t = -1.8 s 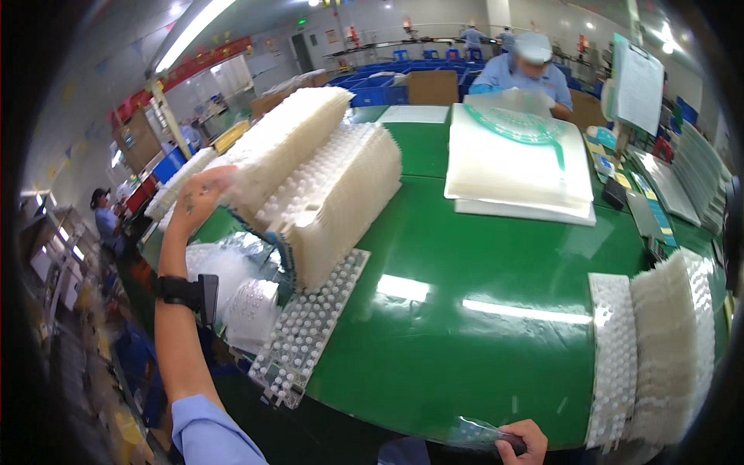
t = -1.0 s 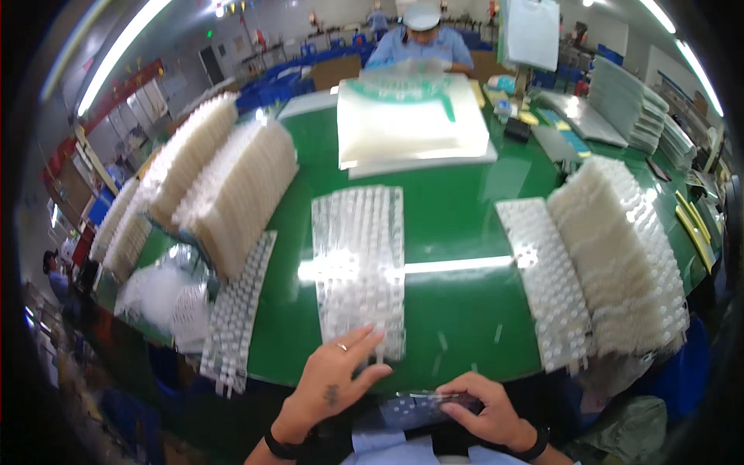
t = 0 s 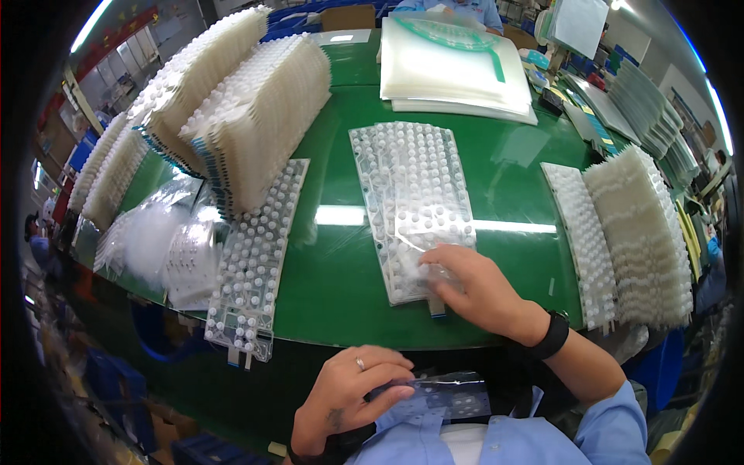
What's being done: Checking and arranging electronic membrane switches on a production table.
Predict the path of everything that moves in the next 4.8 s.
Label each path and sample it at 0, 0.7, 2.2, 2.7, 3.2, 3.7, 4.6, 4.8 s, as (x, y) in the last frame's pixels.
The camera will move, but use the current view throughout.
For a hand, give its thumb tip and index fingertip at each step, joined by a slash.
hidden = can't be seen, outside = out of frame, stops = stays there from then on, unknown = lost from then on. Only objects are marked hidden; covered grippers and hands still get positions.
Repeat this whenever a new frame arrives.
clear keyboard membrane with white domes: (430, 207) (529, 172) (508, 241) (508, 241) (508, 242) (505, 246) stops
clear keyboard membrane with white domes: (378, 212) (405, 215) (366, 212) stops
transparent sticker backing film: (444, 398) (458, 370) (500, 381) (526, 386) (534, 378) (536, 372) stops
left hand: (409, 393)/(407, 380) (429, 352)/(418, 345) (476, 387)/(467, 376) (507, 394)/(499, 380) (517, 379)/(512, 367) stops
right hand: (432, 293)/(428, 260) (578, 253)/(572, 227) (526, 355)/(524, 337) (543, 377)/(550, 366) (557, 322)/(556, 317) stops

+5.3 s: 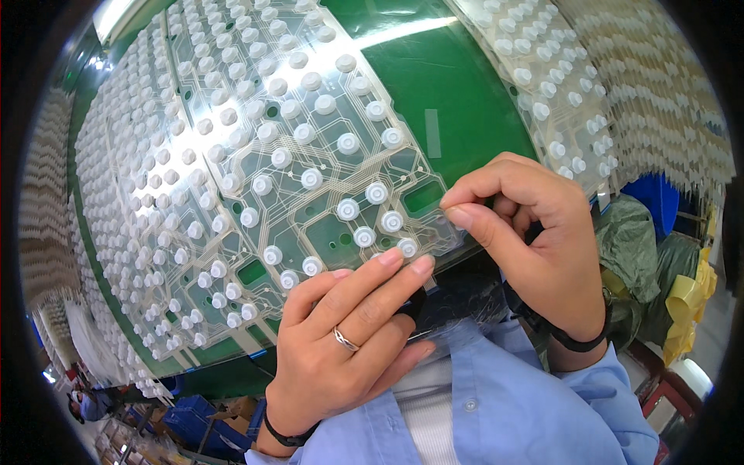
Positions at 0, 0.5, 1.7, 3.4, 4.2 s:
clear keyboard membrane with white domes: (285, 102) (286, 102) (290, 95) hidden (333, 61)
clear keyboard membrane with white domes: (169, 170) (169, 170) (169, 170) (169, 170) (198, 159)
transparent sticker backing film: (459, 319) (456, 326) (437, 339) hidden (383, 340)
left hand: (422, 344)/(393, 334) (418, 345)/(393, 335) (392, 353)/(363, 351) unknown
right hand: (464, 215)/(456, 207) (472, 223)/(462, 170) (480, 211)/(477, 203) (453, 199)/(454, 190) (449, 254)/(425, 208)

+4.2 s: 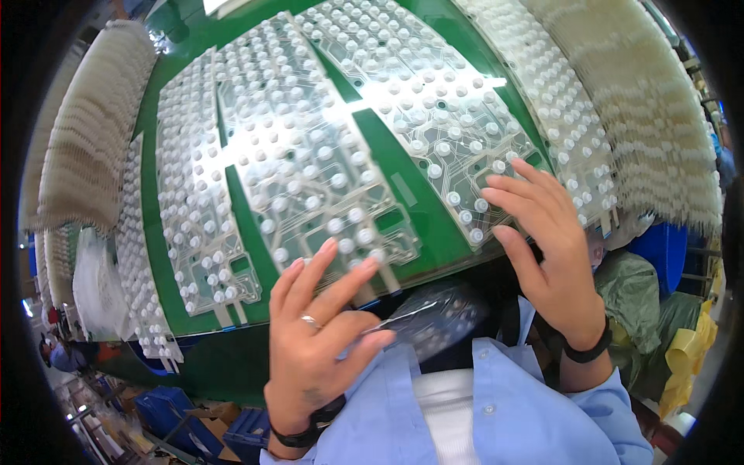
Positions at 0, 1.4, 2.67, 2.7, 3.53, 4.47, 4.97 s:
clear keyboard membrane with white domes: (428, 102) (433, 117) stops
clear keyboard membrane with white domes: (296, 145) (300, 159) (302, 167) (302, 167) (302, 159) (297, 172) (294, 155)
transparent sticker backing film: (432, 320) (430, 334) (425, 333) (424, 333) (435, 331) (420, 369) (417, 330)
left hand: (383, 338)/(363, 331) (404, 357)/(361, 349) (404, 357)/(359, 350) (404, 357)/(359, 350) (405, 352)/(361, 346) (416, 371)/(395, 360) (385, 347)/(346, 336)
right hand: (494, 247)/(484, 208) (435, 254)/(432, 248) unknown

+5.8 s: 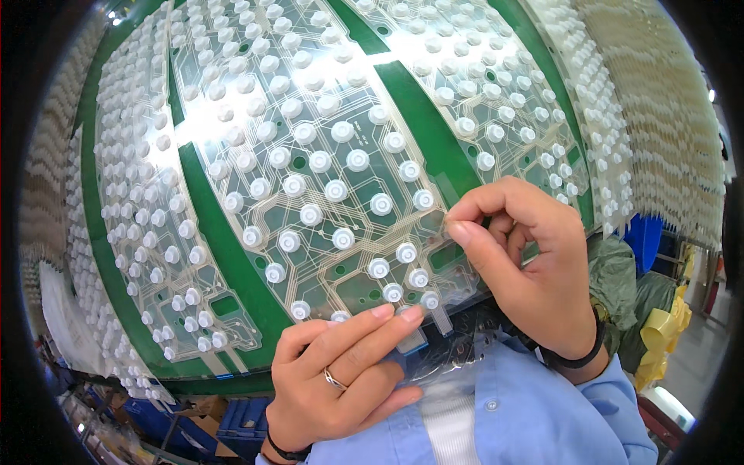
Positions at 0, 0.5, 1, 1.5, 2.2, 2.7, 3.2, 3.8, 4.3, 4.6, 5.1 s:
clear keyboard membrane with white domes: (467, 60) (467, 60) (467, 60) (503, 43) (588, 79) stops
clear keyboard membrane with white domes: (302, 139) (303, 141) (309, 147) (336, 115) (380, 58) (445, 58) stops
clear keyboard membrane with white domes: (142, 195) (142, 195) (142, 195) (142, 195) (116, 180) (207, 163) (207, 163) (207, 163) (207, 163) (206, 168) (231, 173)
transparent sticker backing film: (444, 363) (443, 364) (450, 369) (459, 370) (268, 334) (444, 381) (426, 382) (424, 381) (414, 373) (386, 360) (421, 365)
left hand: (426, 389)/(376, 382) (427, 390)/(376, 383) (415, 396)/(366, 395) (442, 365)/(411, 365) (227, 361)/(223, 357) (399, 381)/(376, 371) (407, 384)/(385, 377) (379, 384)/(362, 390) (377, 388)/(353, 392) (344, 372)/(308, 381) (385, 381)/(347, 386)
right hand: (462, 230)/(461, 223) (460, 229)/(458, 220) (499, 244)/(521, 183) (618, 233)/(629, 194) (455, 292)/(450, 251) (485, 346)/(477, 292) (448, 370)/(444, 351) (457, 361)/(438, 344) (447, 354)/(440, 340) (476, 344)/(481, 339) (415, 257)/(410, 249)

